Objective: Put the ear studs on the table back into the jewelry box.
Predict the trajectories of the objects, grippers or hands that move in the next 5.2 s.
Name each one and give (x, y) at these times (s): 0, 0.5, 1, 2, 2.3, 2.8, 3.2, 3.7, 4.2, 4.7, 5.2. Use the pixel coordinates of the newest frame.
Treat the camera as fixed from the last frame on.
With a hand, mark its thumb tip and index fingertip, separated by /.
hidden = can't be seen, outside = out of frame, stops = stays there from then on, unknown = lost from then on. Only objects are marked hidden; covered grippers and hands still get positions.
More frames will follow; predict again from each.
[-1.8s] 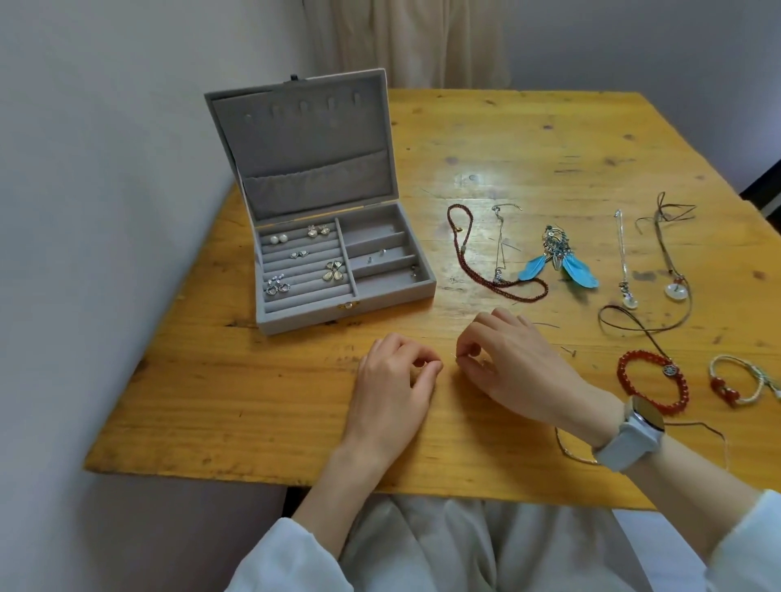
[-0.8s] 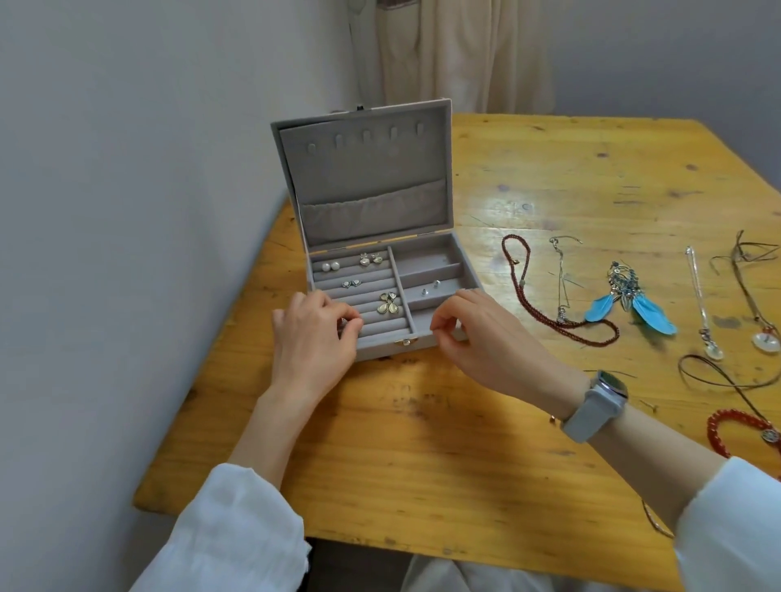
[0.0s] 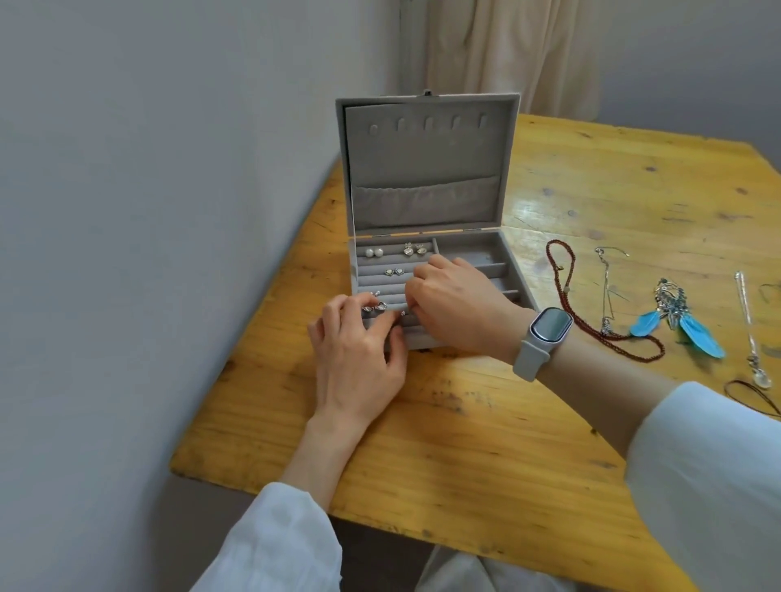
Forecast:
tiny ear stud: hidden hidden hidden hidden (600, 425) (504, 358) (378, 316) (374, 326) (369, 328) stops
tiny ear stud: hidden hidden hidden hidden (615, 417) (623, 353) (524, 325) (499, 330) (479, 326) (389, 311) (375, 326)
left hand: (395, 327)/(394, 319) (393, 327)/(396, 317) (394, 327)/(396, 315) (575, 421)/(579, 404) (607, 434)/(604, 421) (501, 361)/(513, 347) (379, 320)/(384, 313) (374, 315)/(381, 317) (371, 308)/(378, 304) (365, 342)/(364, 318) (354, 343)/(357, 325)
right hand: (409, 296)/(407, 293) (431, 312)/(415, 309) (427, 315)/(410, 313) (609, 415)/(596, 398) (628, 414)/(621, 408) (625, 348)/(634, 349) (530, 325)/(523, 320) (501, 330)/(498, 323) (482, 326)/(477, 321) (394, 306)/(387, 304) (374, 313)/(374, 315)

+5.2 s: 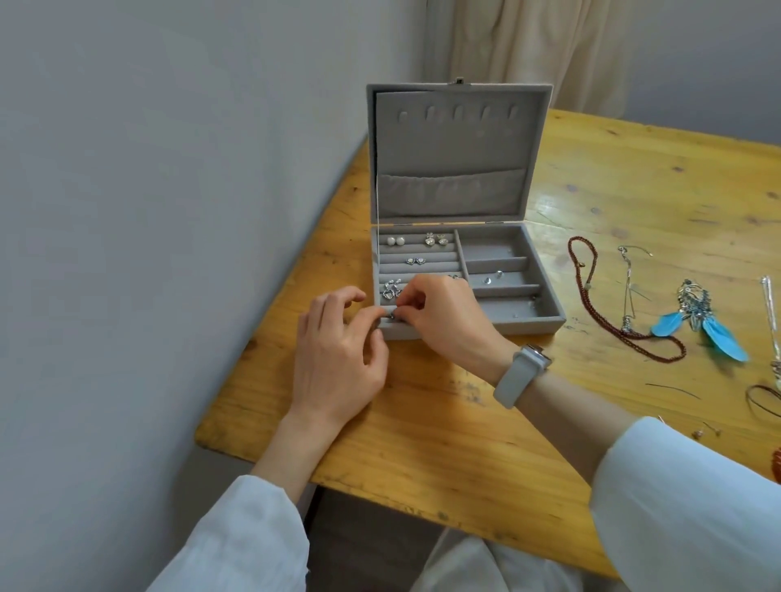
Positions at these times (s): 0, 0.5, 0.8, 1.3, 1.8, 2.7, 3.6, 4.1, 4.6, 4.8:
silver ball ear stud: hidden hidden hidden hidden hidden (653, 422) (429, 304) (425, 303) (423, 310) (415, 307)
silver ball ear stud: hidden hidden hidden hidden hidden (704, 398) (595, 353) (561, 343) (451, 294) (436, 306)
left hand: (375, 328)/(378, 311) (381, 335)/(384, 316) (382, 336)/(384, 317) (382, 334)/(384, 315) (532, 379)/(535, 351) (656, 426)/(655, 415) (431, 298)/(434, 306) (425, 297)/(426, 298) (418, 331)/(417, 305) (414, 334)/(412, 308)
right hand: (395, 300)/(395, 302) (426, 317)/(400, 303) (431, 319)/(406, 307) (428, 323)/(402, 311) (604, 354)/(577, 333) (703, 398)/(691, 390) (594, 351)/(586, 347) (557, 344)/(553, 337) (452, 292)/(445, 289) (439, 299)/(429, 305)

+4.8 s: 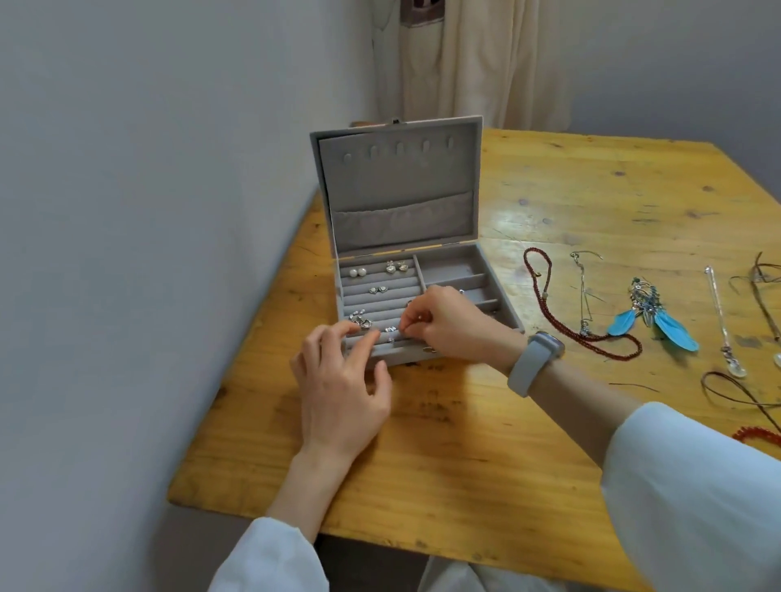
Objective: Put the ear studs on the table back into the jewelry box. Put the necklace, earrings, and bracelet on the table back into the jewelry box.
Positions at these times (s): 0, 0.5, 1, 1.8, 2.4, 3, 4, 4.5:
dark red cord necklace: (560, 326) (560, 326) (560, 326) (559, 334) (571, 224) (458, 29) (443, 143) (447, 159)
left hand: (380, 363)/(377, 336) (383, 368)/(382, 343) (387, 369)/(385, 342) (397, 190)/(385, 136) (418, 149)/(402, 92) (440, 135)/(427, 122) (423, 241)/(419, 235) (421, 248)/(418, 231)
right hand: (402, 325)/(394, 331) (398, 320)/(387, 330) (416, 340)/(400, 340) (539, 246)/(529, 245) (553, 122)/(532, 128) outside (450, 105)/(438, 99) (457, 130)/(457, 132)

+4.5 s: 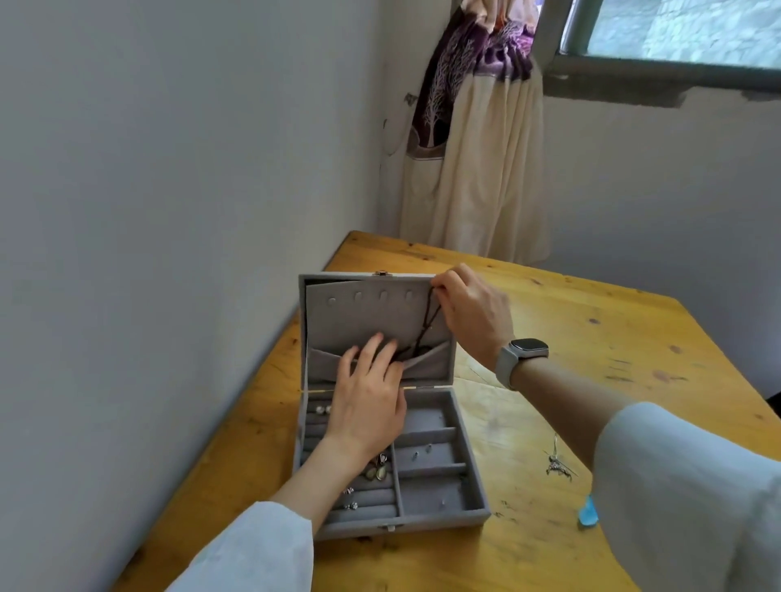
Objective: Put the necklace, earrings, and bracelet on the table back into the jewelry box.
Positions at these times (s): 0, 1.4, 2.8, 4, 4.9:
blue feather earring: (588, 513) (588, 513) (631, 508) outside (374, 332)
blue feather earring: (636, 502) (636, 502) (660, 516) outside (352, 418)
left hand: (394, 391)/(393, 371) (387, 398)/(392, 365) (558, 486)/(549, 447) (435, 566)/(444, 542) (349, 389)/(351, 376)
right hand: (440, 288)/(440, 288) (448, 381)/(436, 348) (637, 459)/(639, 457) (512, 537)/(480, 523) (384, 286)/(381, 292)

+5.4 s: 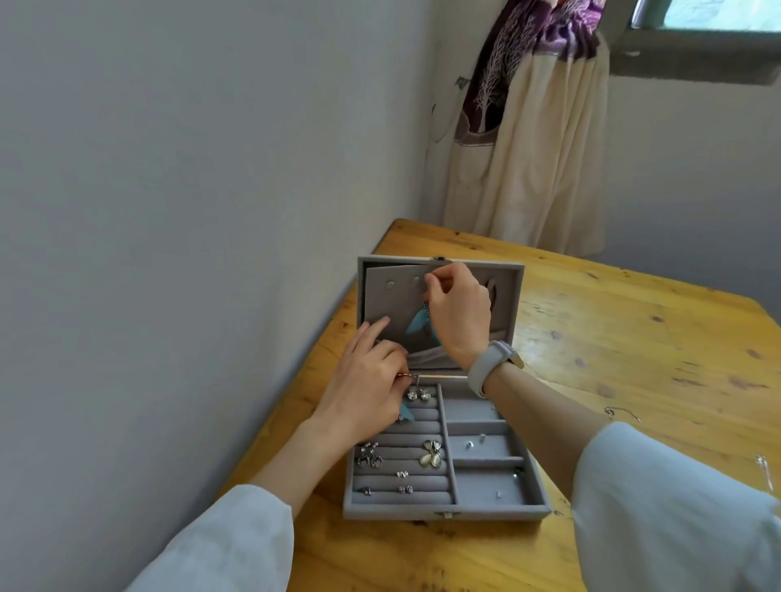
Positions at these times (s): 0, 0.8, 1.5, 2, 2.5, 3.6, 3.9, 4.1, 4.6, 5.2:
blue feather earring: (405, 406) (405, 406) (405, 407) (387, 383) (415, 396) (500, 303) (436, 322) (439, 327) (423, 331) (415, 331)
left hand: (403, 375)/(403, 365) (402, 384)/(401, 371) (401, 382)/(401, 368) (396, 349)/(399, 354) (424, 360)/(430, 362) (421, 369)/(413, 345) (415, 368)/(412, 357) (414, 373)/(411, 360) (410, 390)/(411, 352) (415, 386)/(417, 349)
right hand: (431, 272)/(431, 272) (433, 275)/(436, 277) (416, 294)/(413, 276) (433, 335)/(420, 324) (420, 348)/(416, 351) (475, 250)/(469, 243) (456, 263)/(451, 262) (455, 265)/(444, 261) (425, 277)/(419, 272) (421, 289)/(419, 274)

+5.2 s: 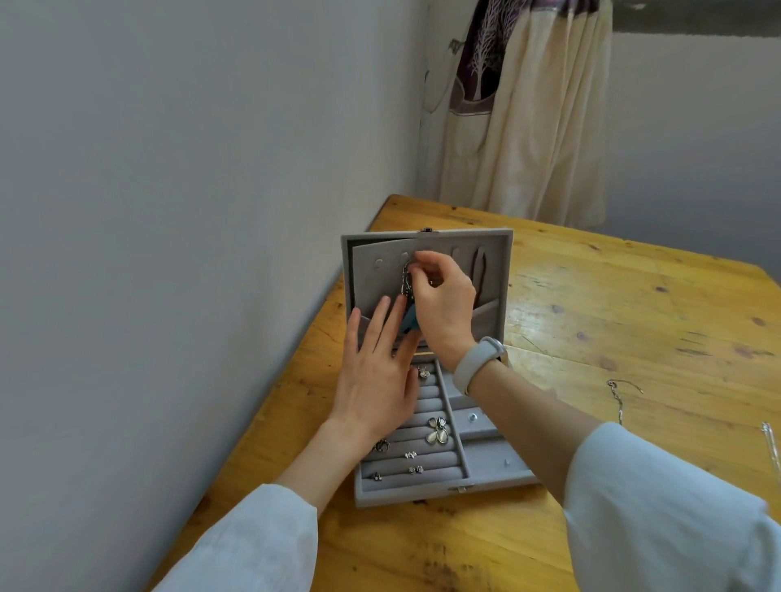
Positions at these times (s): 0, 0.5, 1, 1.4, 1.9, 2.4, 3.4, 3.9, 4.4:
blue feather earring: (411, 309) (418, 309) (430, 299) stops
silver chain necklace with pale pendant: (772, 449) (772, 449) (772, 449) (772, 449) outside outside (722, 493) (686, 466) (594, 497)
left hand: (413, 364)/(414, 327) (404, 370)/(411, 327) (396, 356)/(405, 318) (546, 393)/(548, 356) (738, 491)/(706, 467) (737, 484)/(724, 443) (683, 472)/(684, 466) (603, 430)/(612, 418) (579, 395)/(594, 388)
right hand: (416, 264)/(414, 249) (431, 292)/(413, 275) (447, 335)/(430, 324) (614, 396)/(588, 379) (768, 440)/(779, 455) outside (703, 424)/(698, 417) (671, 409)/(656, 398) (580, 443)/(552, 422)

